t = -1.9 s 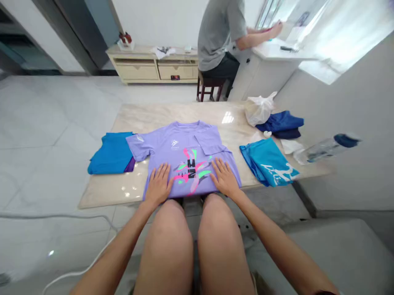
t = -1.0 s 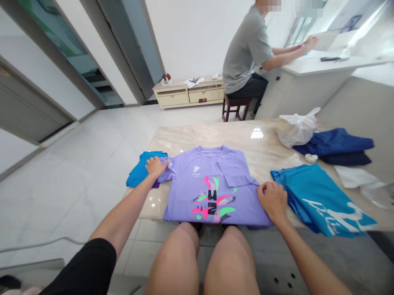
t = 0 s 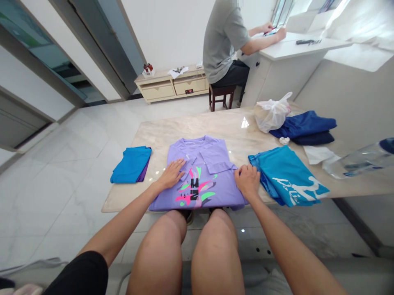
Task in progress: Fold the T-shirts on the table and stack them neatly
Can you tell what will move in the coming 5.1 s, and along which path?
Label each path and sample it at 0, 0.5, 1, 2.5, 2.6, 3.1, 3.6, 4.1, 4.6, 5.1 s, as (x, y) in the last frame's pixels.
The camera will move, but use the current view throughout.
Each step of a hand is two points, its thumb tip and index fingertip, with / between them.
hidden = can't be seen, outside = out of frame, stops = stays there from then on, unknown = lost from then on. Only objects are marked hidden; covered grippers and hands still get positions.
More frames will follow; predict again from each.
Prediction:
lavender printed T-shirt: (199, 173) (198, 173) (199, 174) (196, 174) (196, 175) (194, 179) (194, 187) (195, 185) (193, 170) (186, 183)
left hand: (183, 172)/(185, 162) (172, 163)/(174, 157) (184, 164)/(184, 154) (184, 166)/(187, 158) (184, 167)/(187, 157) (182, 182)/(185, 171) (169, 173)/(170, 167) (173, 173)/(170, 164) (165, 143)/(162, 142) (153, 164)/(155, 163)
right hand: (239, 170)/(240, 172) (240, 170)/(241, 173) (241, 170)/(241, 174) (203, 160)/(204, 156) (204, 161)/(204, 153) (203, 178)/(203, 167) (218, 175)/(213, 168) (216, 170)/(215, 158) (215, 136)/(216, 132) (225, 157)/(220, 156)

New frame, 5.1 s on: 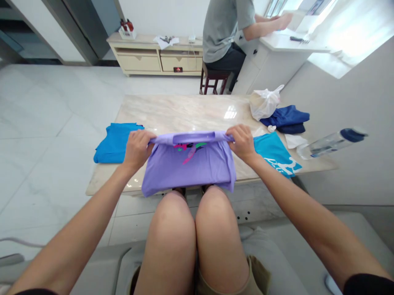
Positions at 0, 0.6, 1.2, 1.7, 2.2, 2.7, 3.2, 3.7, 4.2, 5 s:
lavender printed T-shirt: (190, 161) (192, 164) (192, 161) (191, 147) (191, 151) (191, 151) (191, 151) (191, 151) (191, 151) (188, 149)
left hand: (154, 140)/(156, 139) (149, 165)/(156, 163) (172, 164)/(170, 153) (174, 147)/(172, 137) (170, 197)/(180, 198) (179, 209)/(183, 208) (176, 210)/(179, 211) (170, 208)/(173, 208) (181, 214)/(182, 210) (179, 176)/(180, 163)
right hand: (229, 137)/(224, 136) (231, 164)/(224, 162) (214, 163)/(216, 153) (212, 146)/(214, 137) (225, 188)/(212, 187) (213, 201)/(206, 201) (216, 200)/(208, 198) (220, 200)/(212, 200) (226, 195)/(223, 196) (221, 155)/(221, 147)

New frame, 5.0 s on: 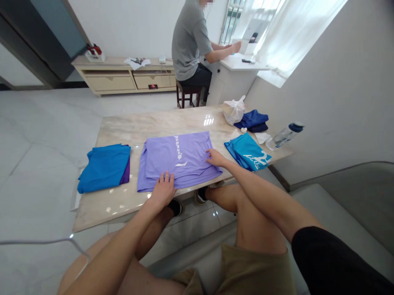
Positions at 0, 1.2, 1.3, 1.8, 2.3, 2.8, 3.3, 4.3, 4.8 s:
lavender printed T-shirt: (179, 160) (189, 171) (190, 171) (190, 171) (189, 171) (188, 172) (186, 172) (191, 169) (188, 171)
left hand: (174, 187)/(173, 174) (145, 164)/(148, 163) (141, 166)/(143, 167) (149, 162)/(153, 161) (142, 154)/(144, 155) (164, 172)/(161, 162) (164, 166)/(164, 155) (223, 176)/(221, 172) (214, 175)/(214, 174)
right hand: (208, 160)/(207, 152) (203, 171)/(203, 172) (204, 171)/(204, 172) (201, 172)/(203, 173) (200, 173)/(202, 172) (201, 170)/(201, 170) (218, 154)/(220, 149) (222, 154)/(223, 158) unknown

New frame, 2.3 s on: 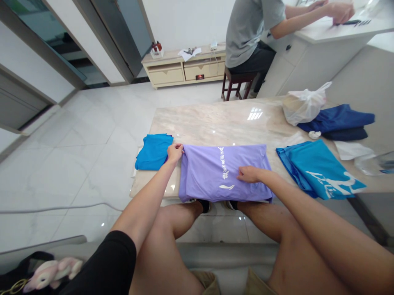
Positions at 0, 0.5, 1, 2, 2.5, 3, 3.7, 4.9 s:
lavender printed T-shirt: (225, 173) (223, 173) (220, 173) (225, 171) (222, 174) (206, 171) (203, 177) (204, 175)
left hand: (182, 146)/(183, 146) (198, 166)/(197, 156) (199, 162)/(201, 150) (267, 190)/(264, 184) (255, 186)/(255, 184) unknown
right hand: (237, 177)/(239, 177) (238, 175)/(239, 174) (265, 161)/(269, 155) (271, 162)/(270, 167) unknown

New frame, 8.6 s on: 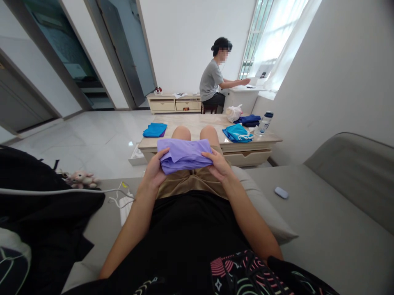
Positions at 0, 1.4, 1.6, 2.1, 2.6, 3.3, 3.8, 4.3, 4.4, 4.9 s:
lavender printed T-shirt: (185, 155) (238, 119) (237, 120) (233, 131) stops
left hand: (173, 149)/(174, 148) (199, 118)/(199, 118) (196, 117)/(196, 118) (199, 120)/(199, 121) (201, 124)/(202, 125) (201, 123)/(202, 126) (174, 146)/(178, 139) (175, 149)/(178, 140) (176, 149)/(178, 137) (176, 136)/(175, 136)
right hand: (200, 154)/(200, 148) (241, 113)/(245, 116) (242, 124)/(245, 124) (233, 136)/(238, 132) (229, 131)/(236, 128) (204, 139)/(208, 140) (203, 147)/(210, 145) (206, 148)/(215, 147) (203, 149)/(213, 144) (195, 135)/(198, 130)

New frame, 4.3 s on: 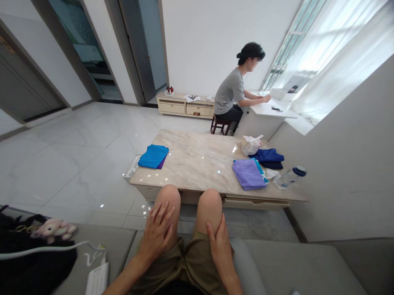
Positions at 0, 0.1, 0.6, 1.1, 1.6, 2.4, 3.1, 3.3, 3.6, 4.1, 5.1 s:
left hand: (168, 224)/(175, 208) (170, 222)/(175, 203) (174, 191)/(174, 184) (183, 182)/(179, 184) (178, 181)/(176, 186) (181, 177)/(183, 180) (179, 179)/(183, 179) (175, 181)/(178, 183) (167, 183)/(170, 183) (167, 184)/(165, 188) (158, 208)/(169, 199)
right hand: (210, 225)/(222, 213) (206, 225)/(220, 211) (198, 199)/(203, 185) (197, 189)/(194, 194) (202, 186)/(198, 192) (195, 189)/(191, 193) (187, 195)/(188, 198) (187, 198)/(186, 199) (184, 194)/(183, 194) (190, 189)/(188, 192) (213, 217)/(205, 209)

